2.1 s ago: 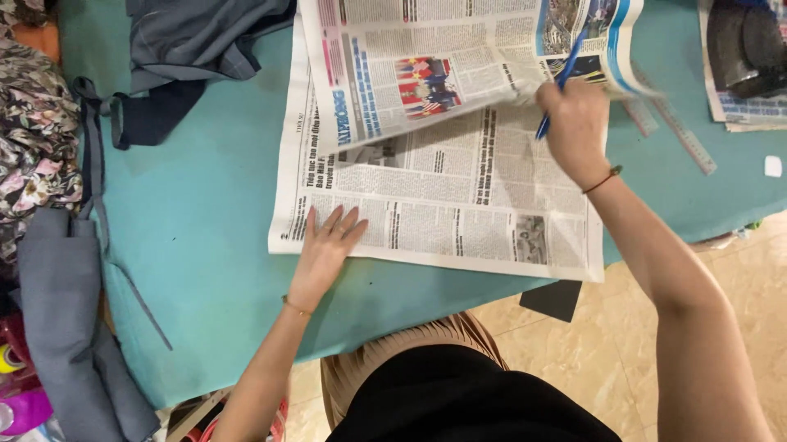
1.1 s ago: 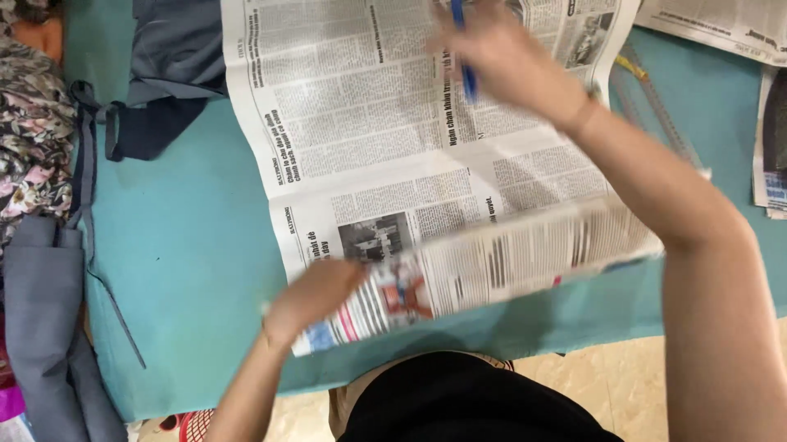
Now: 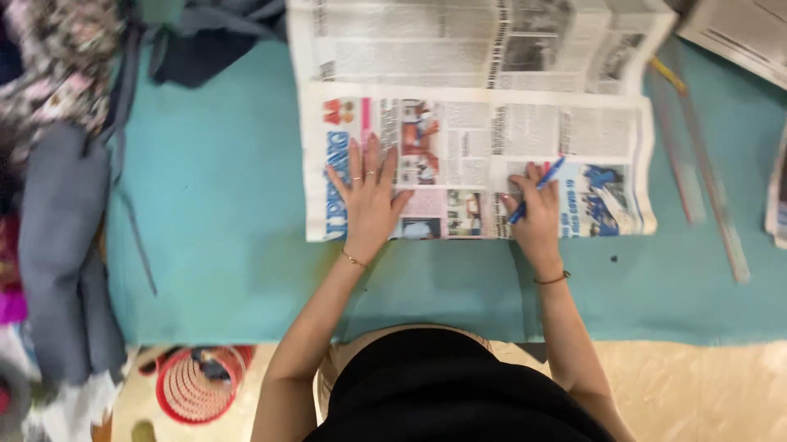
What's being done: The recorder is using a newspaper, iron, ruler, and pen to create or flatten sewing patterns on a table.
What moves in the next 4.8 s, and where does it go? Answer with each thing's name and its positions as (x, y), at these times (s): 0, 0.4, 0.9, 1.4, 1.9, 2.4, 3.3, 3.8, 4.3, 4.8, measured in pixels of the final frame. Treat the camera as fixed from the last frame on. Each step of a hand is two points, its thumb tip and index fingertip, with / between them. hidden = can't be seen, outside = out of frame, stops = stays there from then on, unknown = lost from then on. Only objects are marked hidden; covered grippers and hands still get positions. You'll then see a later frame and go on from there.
blue ballpoint pen: (536, 190) (535, 187) (516, 185) (610, 202) (657, 220) (665, 212) (658, 201) stops
left hand: (410, 191)/(390, 146) (322, 189)/(286, 178) (304, 171)/(289, 165) (319, 188)/(294, 182) (316, 188)/(299, 183) (313, 180)/(294, 171) (325, 178)/(305, 157) (491, 212)/(484, 174) stops
right hand: (502, 198)/(515, 179) (503, 193)/(513, 175) (485, 196)/(492, 176) (576, 198)/(589, 193) (627, 213)/(641, 203) (637, 200)/(644, 199) (627, 187)/(640, 189) stops

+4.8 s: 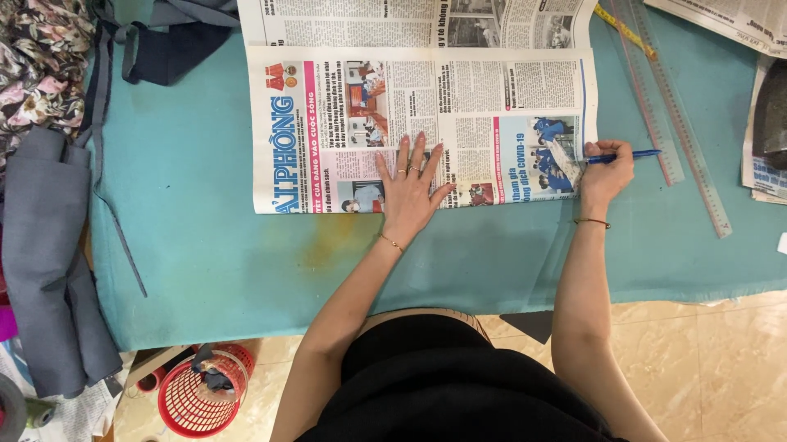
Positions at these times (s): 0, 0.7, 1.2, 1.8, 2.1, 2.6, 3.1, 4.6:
blue ballpoint pen: (620, 156) (481, 217) (684, 162) (732, 175) (635, 111) (371, 79) (370, 109) (423, 115)
wide clear ruler with red markings: (649, 91) (649, 91) (645, 106) (724, 84) (570, 19) (312, 266) (303, 266) (282, 235)
left hand: (452, 185)/(438, 145) (458, 197)/(438, 146) (459, 200)/(437, 148) (453, 196)/(428, 146) (451, 197)/(425, 146) (448, 189)/(422, 138) (446, 185)/(421, 140) (291, 247)/(275, 239)
right hand: (590, 145)/(603, 146) (452, 232)/(462, 213) (651, 154)/(676, 141) (704, 153)/(710, 161) (621, 111)/(619, 123) (352, 95)/(370, 103) (353, 133)/(354, 120) (401, 132)/(406, 126)

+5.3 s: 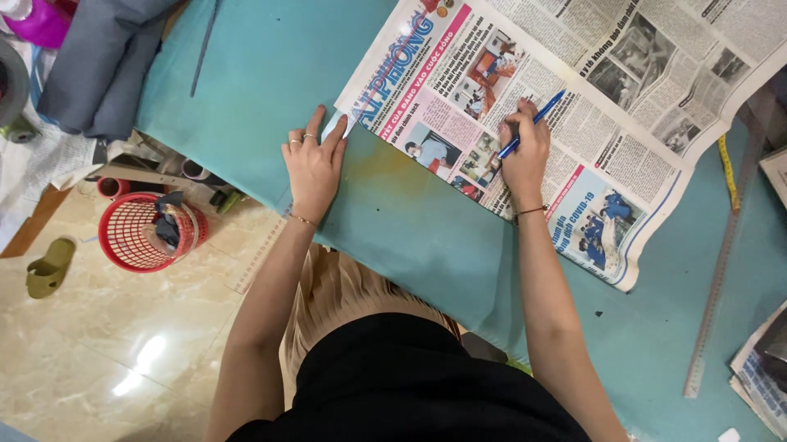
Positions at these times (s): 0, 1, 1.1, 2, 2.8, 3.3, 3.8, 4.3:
Hai Phong newspaper sheet: (559, 86) (559, 86) (559, 86) (514, 61) (515, 77) (514, 75) (495, 94) (502, 93)
blue ballpoint pen: (531, 125) (515, 115) (508, 116) (560, 71) (565, 58) (504, 118) (457, 213) (605, 298)
wide clear ruler with red markings: (338, 133) (281, 55) (270, 35) (260, 41) stops
left hand: (340, 141)/(344, 118) (271, 83)/(270, 51) (269, 64)/(267, 35) (345, 77)/(322, 25) (433, 216)/(462, 175) (430, 202)/(457, 180) (425, 205)/(447, 178) (428, 207)/(451, 177)
right hand: (503, 127)/(510, 124) (490, 116)/(506, 94) (482, 116)/(492, 107) (512, 79)/(542, 59) (530, 66)/(539, 67) (469, 120)/(492, 101) (421, 219)/(442, 197) (576, 272)/(605, 275)

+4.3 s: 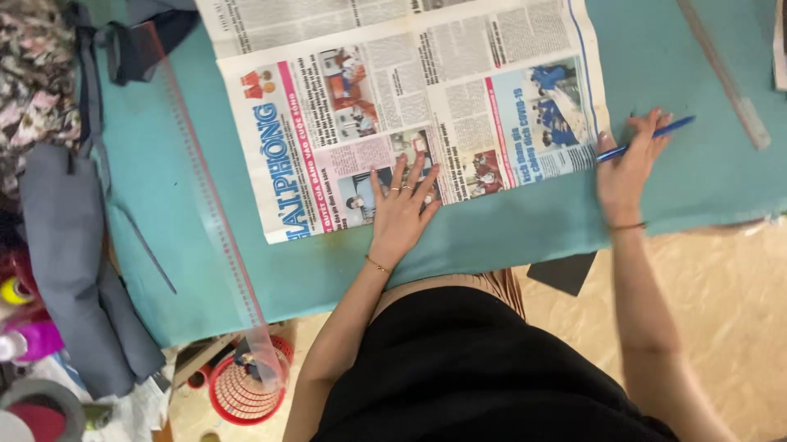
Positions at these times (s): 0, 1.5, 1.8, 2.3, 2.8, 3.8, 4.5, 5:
Hai Phong newspaper sheet: (412, 68) (417, 60) (409, 65) (410, 47) stops
blue ballpoint pen: (644, 139) (422, 182) (550, 146) (574, 143) (425, 166) stops
wide clear ruler with red markings: (209, 209) (209, 209) (209, 209) (209, 209) (215, 238) (270, 217) stops
left hand: (438, 202)/(434, 165) (405, 194)/(395, 163) (406, 196)/(394, 164) (304, 218)/(271, 198) (227, 256)/(193, 259) (277, 252)/(249, 234) (280, 252)/(260, 237) (282, 254)/(260, 238)
right hand: (601, 139)/(627, 120) (404, 205)/(404, 180) (520, 155)/(533, 132) (540, 156)/(557, 125) (402, 199)/(405, 173) (404, 190)/(404, 177) stops

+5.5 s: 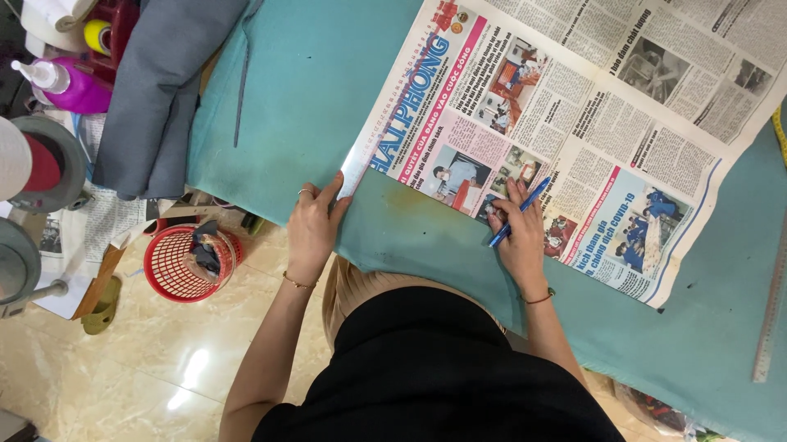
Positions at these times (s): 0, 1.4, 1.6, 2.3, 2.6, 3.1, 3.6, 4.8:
blue ballpoint pen: (519, 212) (521, 210) (523, 212) (547, 245) (583, 271) (661, 341) (676, 337) (583, 264)
wide clear ruler with red markings: (357, 162) (357, 157) (360, 154) (469, 36) (634, 139) (690, 208) (718, 210) (716, 258)
left hand: (347, 200)/(338, 174) (340, 206)/(331, 181) (341, 206)/(333, 180) (443, 73)/(433, 83) (589, 171)/(583, 165) (618, 232)/(635, 202) (657, 236)/(678, 199) (544, 243)/(562, 211)
right hand: (489, 217)/(497, 207) (491, 215)/(499, 204) (492, 214)/(500, 205) (505, 249)/(520, 227) (547, 257)/(564, 256) (638, 318)/(647, 319) (640, 314)/(661, 312) (548, 270)/(573, 262)

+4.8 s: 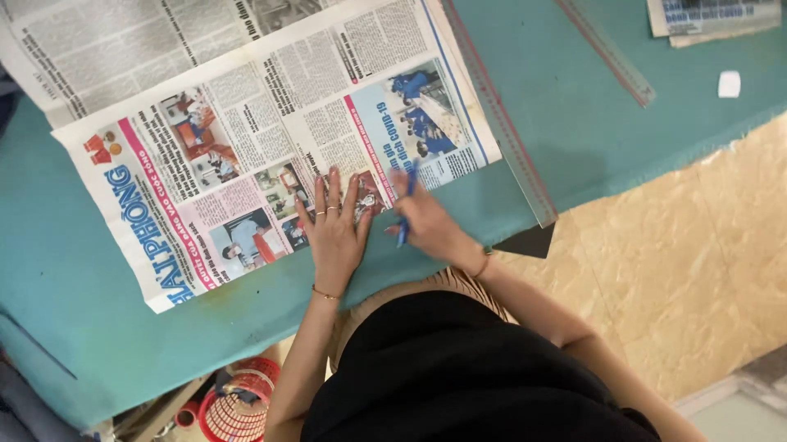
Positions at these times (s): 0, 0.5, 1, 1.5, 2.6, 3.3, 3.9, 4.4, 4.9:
blue ballpoint pen: (407, 203) (491, 178) (543, 179) (558, 181) (542, 215) (557, 182) (547, 162) (547, 161) (509, 109)
wide clear ruler with red markings: (492, 98) (492, 98) (492, 98) (495, 110) (462, 102) (464, 114) stops
left hand: (370, 211)/(354, 177) (231, 260)/(205, 238) (156, 287)/(115, 278) (415, 137)/(405, 102) (470, 111)/(443, 62) (471, 111)/(441, 59) (470, 113)/(439, 62) (469, 115)/(440, 64) (467, 121)/(435, 64)
right hand: (388, 232)/(396, 211) (459, 196)/(485, 153) (501, 179)/(523, 175) (516, 180)/(542, 183) (509, 214)/(525, 214) (569, 175)/(553, 165) (536, 153)/(533, 157) (535, 151)/(534, 158) (499, 112)/(507, 119)

